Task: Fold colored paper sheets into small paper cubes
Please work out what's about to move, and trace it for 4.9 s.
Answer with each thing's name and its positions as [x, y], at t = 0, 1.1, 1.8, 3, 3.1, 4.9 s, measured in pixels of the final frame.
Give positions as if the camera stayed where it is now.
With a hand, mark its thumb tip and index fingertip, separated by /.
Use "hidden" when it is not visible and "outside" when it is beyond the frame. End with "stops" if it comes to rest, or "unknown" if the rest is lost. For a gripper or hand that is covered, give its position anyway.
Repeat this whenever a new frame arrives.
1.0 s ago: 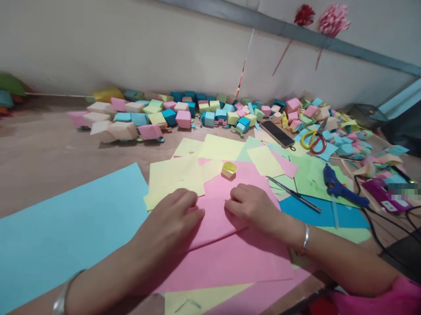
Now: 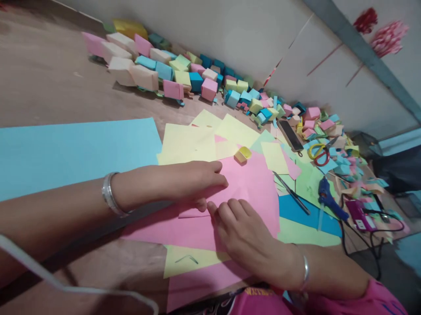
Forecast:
small pink paper square: [216, 194] [217, 198] [215, 199] [216, 201] [216, 200] [229, 206]
right hand: [223, 223]/[212, 212] [255, 223]/[237, 204] [222, 230]/[209, 218] [254, 226]/[234, 210] [272, 224]/[253, 206] [258, 215]/[244, 209]

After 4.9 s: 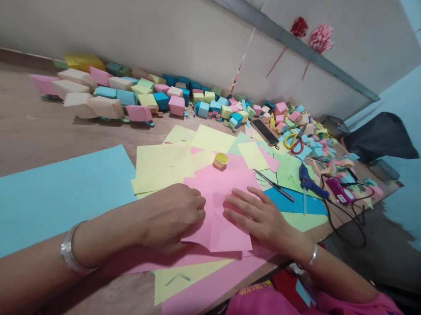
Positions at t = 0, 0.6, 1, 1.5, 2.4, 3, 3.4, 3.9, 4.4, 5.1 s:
small pink paper square: [213, 215] [215, 200] [209, 209] [209, 202] [221, 206] [215, 207] [214, 203] [212, 201] stops
right hand: [242, 217]/[227, 215] [237, 213]/[240, 218] [236, 211]/[238, 214] [236, 213]/[235, 211] [249, 198]/[247, 178] [237, 194]/[236, 188] [233, 179]/[232, 183] [233, 182]/[228, 184] [231, 182]/[229, 183] [228, 187]/[223, 190]

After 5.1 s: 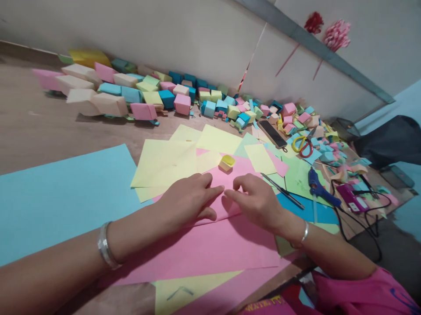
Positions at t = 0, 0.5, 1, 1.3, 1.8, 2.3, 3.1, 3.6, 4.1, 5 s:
small pink paper square: [218, 205] [219, 204] [220, 202] [220, 202] [220, 204] [211, 204] [207, 214] [211, 234] [204, 172] [223, 132]
left hand: [216, 212]/[215, 201] [215, 212]/[215, 201] [217, 211]/[215, 200] [218, 213]/[217, 199] [215, 217]/[219, 226] unknown
right hand: [235, 192]/[229, 195] [240, 237]/[229, 230] [264, 221]/[254, 201] [248, 227]/[231, 208] [258, 221]/[244, 202] [259, 222]/[244, 203] [232, 216]/[226, 189] [215, 232]/[210, 213] [220, 156]/[224, 159] [245, 145]/[243, 146]

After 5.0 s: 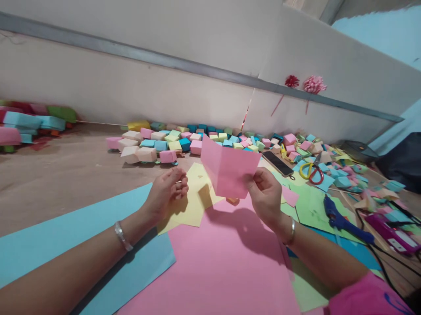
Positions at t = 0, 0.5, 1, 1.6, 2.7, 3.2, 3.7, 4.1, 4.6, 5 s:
small pink paper square: [227, 170] [206, 191] [206, 196] [208, 220] [211, 219] [212, 220] [213, 212] stops
small yellow paper cube: [233, 199] [233, 199] [233, 199] [233, 199] [233, 199] [238, 180] [232, 169] stops
left hand: [185, 168]/[186, 176] [186, 180]/[202, 189] [185, 197]/[192, 193] [204, 201]/[209, 186] [193, 249]/[195, 261] [196, 252]/[197, 264] [201, 239]/[196, 248] [195, 260]/[193, 272] [193, 272]/[191, 284] [185, 269]/[190, 283]
right hand: [245, 179]/[244, 179] [222, 215]/[216, 217] [217, 233]/[213, 238] [215, 255]/[221, 258] [223, 228]/[235, 234] [238, 179]/[235, 169] [226, 228]/[227, 222] [222, 222]/[229, 228] [227, 223]/[226, 230] [228, 223]/[226, 229]

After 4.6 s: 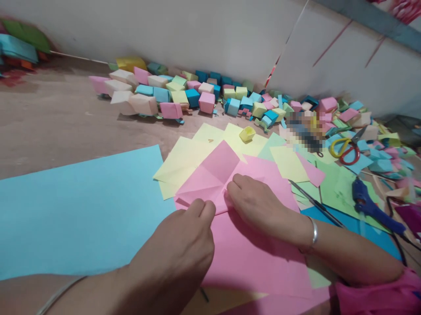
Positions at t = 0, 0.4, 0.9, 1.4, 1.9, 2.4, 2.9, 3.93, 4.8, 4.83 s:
small pink paper square: [218, 184] [220, 183] [220, 183] [221, 183] [222, 183] [222, 183] [222, 183] [222, 183] [217, 168] [217, 168]
left hand: [198, 238]/[196, 247] [190, 236]/[196, 247] [204, 224]/[211, 222] [205, 225]/[211, 224] [206, 225]/[211, 226] [207, 224]/[212, 222] [206, 222]/[206, 230] [218, 241]/[207, 251] [195, 201]/[202, 201] [196, 199]/[204, 198]
right hand: [238, 195]/[236, 201] [239, 194]/[236, 201] [240, 196]/[235, 202] [228, 194]/[242, 187] [247, 198]/[252, 196] [240, 203]/[250, 196] [240, 206]/[249, 196] [243, 205]/[252, 196] [253, 180]/[238, 179] [251, 180]/[240, 181]

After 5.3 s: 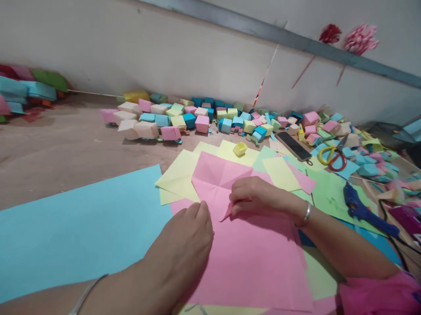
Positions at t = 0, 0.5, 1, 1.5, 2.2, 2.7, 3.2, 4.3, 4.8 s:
left hand: [201, 232]/[206, 225] [199, 237]/[211, 213] [204, 234]/[203, 234] [207, 229]/[211, 221] [210, 233]/[212, 220] [209, 233]/[211, 220] [220, 239]/[215, 228] [202, 210]/[204, 217] [203, 240]/[218, 232]
right hand: [231, 210]/[238, 211] [229, 190]/[235, 195] [229, 191]/[233, 196] [229, 192]/[233, 196] [228, 192]/[235, 193] [231, 200]/[247, 191] [238, 199]/[249, 193] [244, 202]/[249, 211] [240, 207]/[241, 212]

